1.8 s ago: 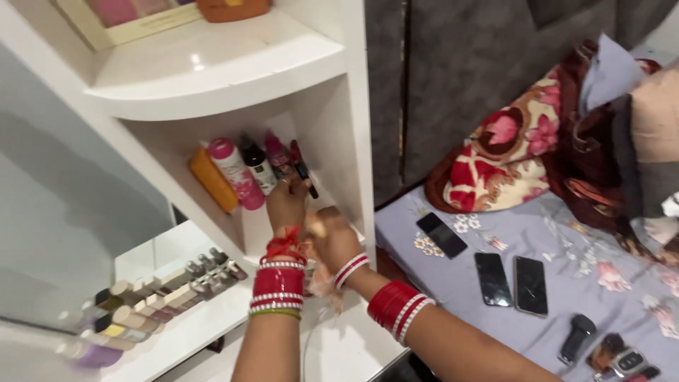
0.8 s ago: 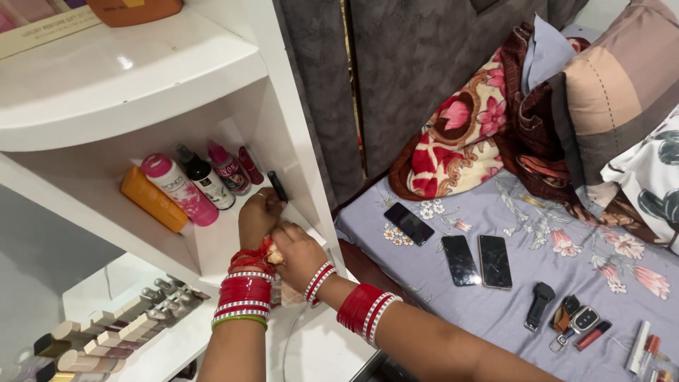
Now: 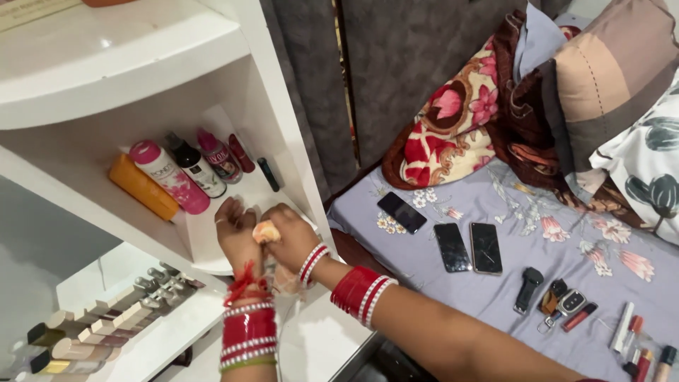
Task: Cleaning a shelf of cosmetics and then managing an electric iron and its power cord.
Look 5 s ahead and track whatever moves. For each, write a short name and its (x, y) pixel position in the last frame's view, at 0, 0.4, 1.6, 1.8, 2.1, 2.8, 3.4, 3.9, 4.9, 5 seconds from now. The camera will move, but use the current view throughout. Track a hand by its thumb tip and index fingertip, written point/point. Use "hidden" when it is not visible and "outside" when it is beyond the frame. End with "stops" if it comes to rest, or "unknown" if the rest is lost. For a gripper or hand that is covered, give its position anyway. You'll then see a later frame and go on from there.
orange patterned cloth: (272, 246) (361, 260) (658, 358) (623, 357) (626, 356) outside outside (543, 150) (282, 257) (282, 255)
long white cosmetic pencil: (623, 327) (623, 327) (623, 327) (623, 327) (617, 317) outside (667, 186) (545, 89) (228, 160) (238, 158)
left hand: (250, 211)/(234, 199) (322, 239)/(310, 228) (586, 321)/(578, 314) (597, 335)/(586, 326) (603, 341)/(592, 331) outside (646, 201)/(649, 179) (534, 149)/(523, 123) (245, 184)/(234, 176) (249, 180)/(239, 171)
right hand: (266, 242)/(267, 222) (357, 240)/(356, 225) (674, 346)/outside (627, 354)/(654, 350) (626, 347)/(640, 340) outside outside (537, 133)/(561, 93) (287, 250)/(279, 242) (285, 252)/(277, 239)

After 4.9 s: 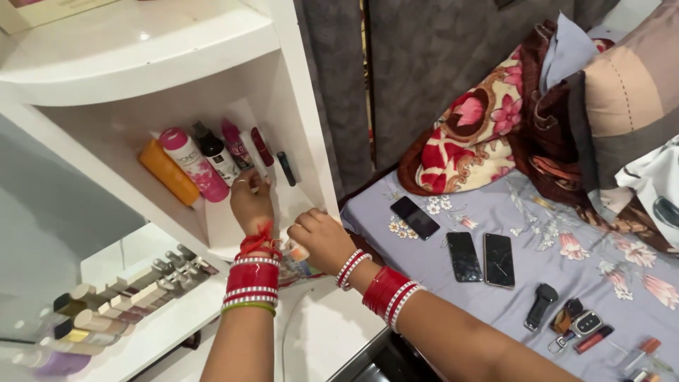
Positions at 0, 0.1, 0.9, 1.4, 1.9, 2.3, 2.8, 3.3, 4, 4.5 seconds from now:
orange patterned cloth: (298, 251) (298, 249) (296, 247) (295, 249) (297, 247) (297, 249) (297, 250) (348, 256) (556, 278) (655, 365)
long white cosmetic pencil: (254, 156) (262, 154) (262, 135) (263, 137) (263, 135) (263, 133) (264, 137) (264, 137) hidden hidden
left hand: (267, 179)/(257, 171) (271, 176)/(262, 167) (277, 159)/(268, 165) (278, 159)/(265, 162) (276, 160)/(269, 165) (278, 161)/(268, 165) (265, 172)/(260, 175) (277, 223)/(295, 218) (518, 226)/(533, 238) (614, 292)/(617, 310)
right hand: (303, 245)/(296, 236) (301, 247)/(295, 234) (301, 237)/(293, 228) (301, 237)/(293, 229) (301, 238)/(294, 230) (303, 238)/(294, 229) (304, 241)/(296, 232) (339, 243)/(338, 230) (600, 251)/(581, 255) outside

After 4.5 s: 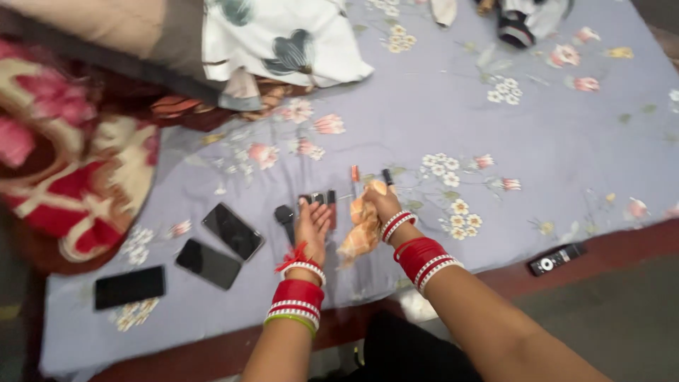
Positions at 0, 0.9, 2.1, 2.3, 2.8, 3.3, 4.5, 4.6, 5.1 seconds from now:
orange patterned cloth: (362, 225) (382, 198) (363, 182) (345, 158) (340, 139) (341, 190) (334, 210) (341, 232) (328, 174)
clear tube with orange cap: (355, 181) (355, 181) (344, 167) (345, 148) (322, 138) (300, 154) (297, 205) (295, 201) (304, 170)
red-brown lip gloss with black cap: (332, 209) (328, 208) hidden hidden hidden hidden (311, 237) (312, 233) (314, 223)
beige concealer tube with black cap: (389, 181) (378, 186) hidden hidden hidden (318, 164) (333, 199) (328, 196) (318, 206)
left hand: (300, 202)/(319, 203) (342, 202)/(345, 204) (348, 185)/(349, 177) (340, 168)/(346, 161) (336, 171)/(328, 153) (306, 173)/(323, 177) (309, 215)/(311, 217) (308, 213)/(310, 212) (319, 189)/(328, 183)
right hand: (368, 191)/(365, 191) (382, 200)/(386, 181) (366, 153)/(371, 150) (331, 161)/(358, 138) (332, 130)/(330, 129) (334, 200)/(323, 174) (332, 214)/(341, 207) (326, 208)/(335, 206) (319, 169)/(318, 162)

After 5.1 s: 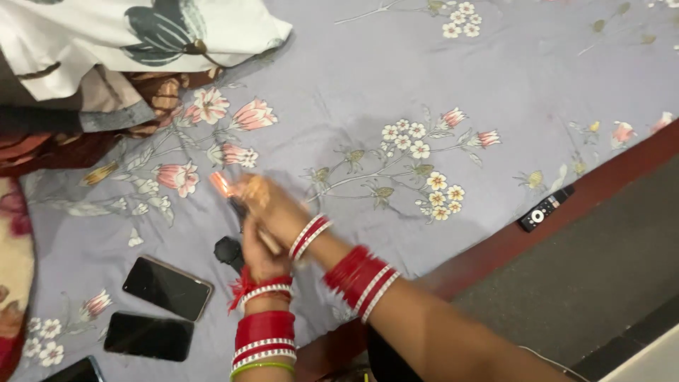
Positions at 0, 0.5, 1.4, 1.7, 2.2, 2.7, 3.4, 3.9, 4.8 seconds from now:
orange patterned cloth: (258, 194) (329, 252) (242, 243) (177, 278) outside outside hidden outside outside
clear tube with orange cap: (226, 192) (217, 207) (158, 204) (13, 271) outside hidden hidden hidden hidden
red-brown lip gloss with black cap: (265, 240) (271, 228) (204, 293) outside hidden hidden hidden hidden hidden
beige concealer tube with black cap: (260, 231) (239, 236) (192, 234) (84, 296) outside outside hidden outside hidden
small silver tube with black cap: (325, 249) (325, 249) (212, 220) (94, 291) outside hidden hidden outside outside
left hand: (253, 212)/(264, 199) (242, 219)/(253, 215) (208, 220)/(221, 229) (86, 276)/(125, 274) outside unknown
right hand: (242, 193)/(240, 181) (318, 232)/(320, 225) (227, 234)/(233, 220) (118, 243)/(138, 224) outside outside unknown

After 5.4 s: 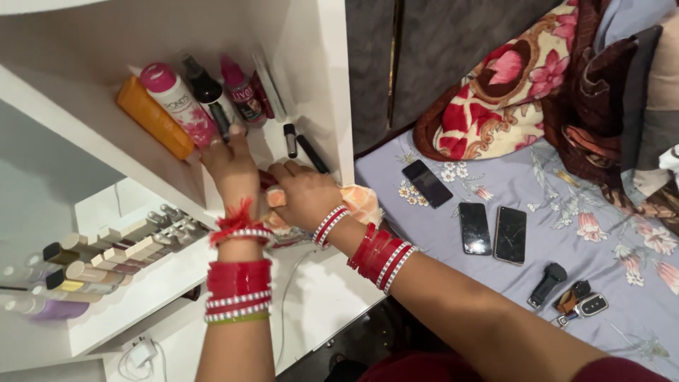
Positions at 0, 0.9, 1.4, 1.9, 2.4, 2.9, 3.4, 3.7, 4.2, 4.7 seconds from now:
red-brown lip gloss with black cap: (266, 179) (266, 179) (266, 179) (266, 179) (260, 140) (276, 101) (278, 96) stops
beige concealer tube with black cap: (224, 125) (271, 93) (275, 95) (277, 97) (277, 97) (277, 97) hidden hidden hidden hidden
small silver tube with black cap: (291, 140) (291, 140) (291, 140) (291, 140) (291, 140) (291, 140) (291, 140) (291, 140) (291, 140) (266, 146)
left hand: (237, 128)/(231, 136) (282, 106)/(266, 100) (280, 102)/(264, 108) (233, 132)/(223, 133) (249, 135)/(246, 137) (273, 111)/(257, 97) (279, 123)/(266, 120) (286, 124)/(276, 117) (295, 138)/(278, 142) (265, 150)/(254, 143)
right hand: (273, 205)/(275, 172) (274, 202)/(281, 178) (279, 210)/(286, 183) (284, 178)/(282, 159) (276, 187)/(286, 150) (283, 196)/(283, 174) (284, 193)/(282, 170) (288, 192)/(282, 167) (280, 204)/(282, 174) (281, 204)/(283, 179)

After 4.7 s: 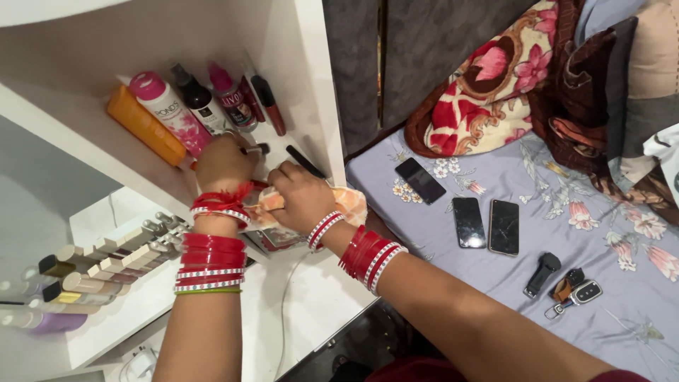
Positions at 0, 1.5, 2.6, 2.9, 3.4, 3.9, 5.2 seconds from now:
clear tube with orange cap: (194, 166) (194, 166) (194, 166) (194, 166) (194, 166) (199, 181) (284, 119)
red lipstick with gold cap: (258, 185) (251, 136) (281, 120) (280, 120) (280, 120) (280, 120) hidden
left hand: (254, 154)/(244, 147) (260, 142)/(239, 132) (285, 133)/(268, 128) (286, 137)/(266, 127) (281, 128)/(258, 134) (237, 182)/(194, 169) (279, 128)/(268, 114)
right hand: (272, 206)/(273, 181) (278, 201)/(280, 165) (281, 200)/(280, 175) (279, 200)/(278, 170) (277, 203)/(276, 175) (258, 226)/(264, 199) (280, 211)/(289, 199)

